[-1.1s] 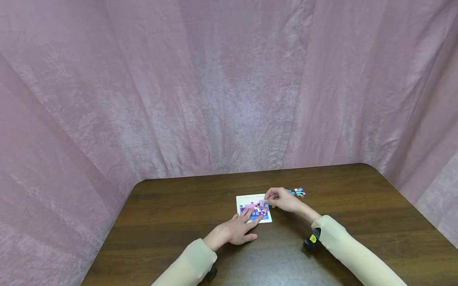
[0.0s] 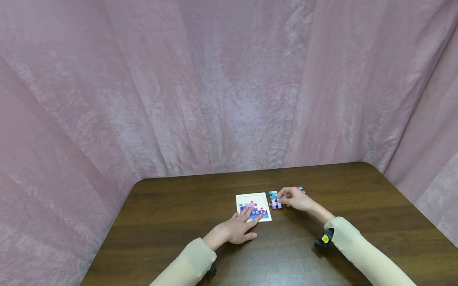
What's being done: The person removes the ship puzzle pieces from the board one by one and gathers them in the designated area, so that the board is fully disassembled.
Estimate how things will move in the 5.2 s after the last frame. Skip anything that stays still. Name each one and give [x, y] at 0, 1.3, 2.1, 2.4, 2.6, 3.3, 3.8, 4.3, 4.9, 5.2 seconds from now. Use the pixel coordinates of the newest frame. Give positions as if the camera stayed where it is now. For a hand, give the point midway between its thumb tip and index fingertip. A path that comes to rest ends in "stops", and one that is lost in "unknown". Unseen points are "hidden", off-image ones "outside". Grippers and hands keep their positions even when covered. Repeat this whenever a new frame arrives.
right hand: [275, 199] [277, 205] [270, 203] [266, 206] [265, 207] [263, 209] [259, 207] [255, 205] [253, 202] [254, 201]

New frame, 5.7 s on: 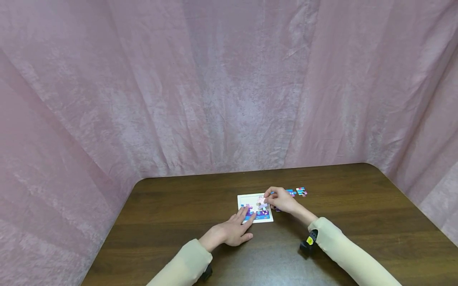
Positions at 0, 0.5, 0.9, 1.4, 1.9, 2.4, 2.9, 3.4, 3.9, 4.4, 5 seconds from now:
pink and purple puzzle piece: [262, 202] [271, 201] [277, 201] [285, 200] [291, 203] [294, 205] stops
right hand: [262, 199] [271, 197] [277, 196] [285, 196] [290, 199] [293, 200] [295, 200] [290, 197] [282, 196] [276, 199] [270, 202]

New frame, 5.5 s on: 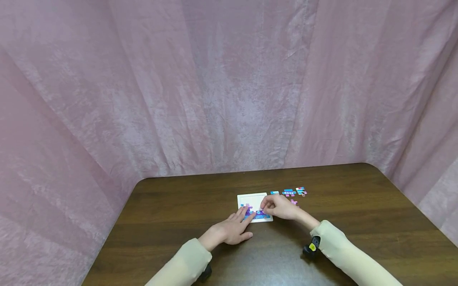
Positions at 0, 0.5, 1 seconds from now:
left hand: [253, 223] [249, 224] [247, 230]

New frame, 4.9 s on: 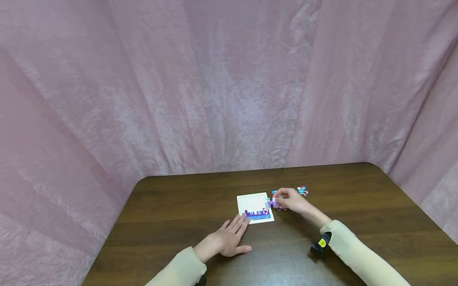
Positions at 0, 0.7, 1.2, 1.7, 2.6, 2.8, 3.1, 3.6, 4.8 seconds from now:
mostly purple puzzle piece: [273, 203] [280, 201] [287, 201] [292, 202] [300, 203] [303, 203] [305, 203] [309, 203] [309, 204]
right hand: [272, 199] [280, 198] [286, 197] [290, 197] [300, 197] [302, 198] [304, 197] [307, 199] [301, 197]

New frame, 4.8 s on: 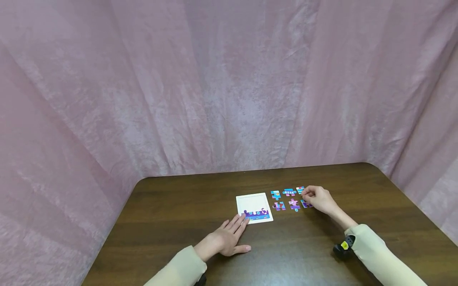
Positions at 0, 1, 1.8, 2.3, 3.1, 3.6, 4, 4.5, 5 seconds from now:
blue corner puzzle piece with lifebuoy: [265, 214] [265, 214] [265, 214] [265, 214] [265, 213] [265, 213] [266, 213] [272, 210] [281, 212]
right hand: [300, 197] [270, 209] [261, 214] [262, 213] [263, 209] [261, 208] [262, 207] [269, 205] [277, 206]

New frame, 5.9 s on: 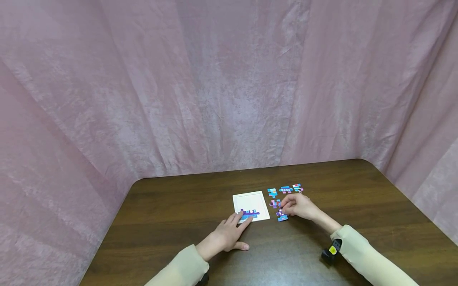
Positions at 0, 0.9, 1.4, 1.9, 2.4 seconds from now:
right hand: [279, 209] [275, 207] [265, 207] [255, 212] [252, 214]

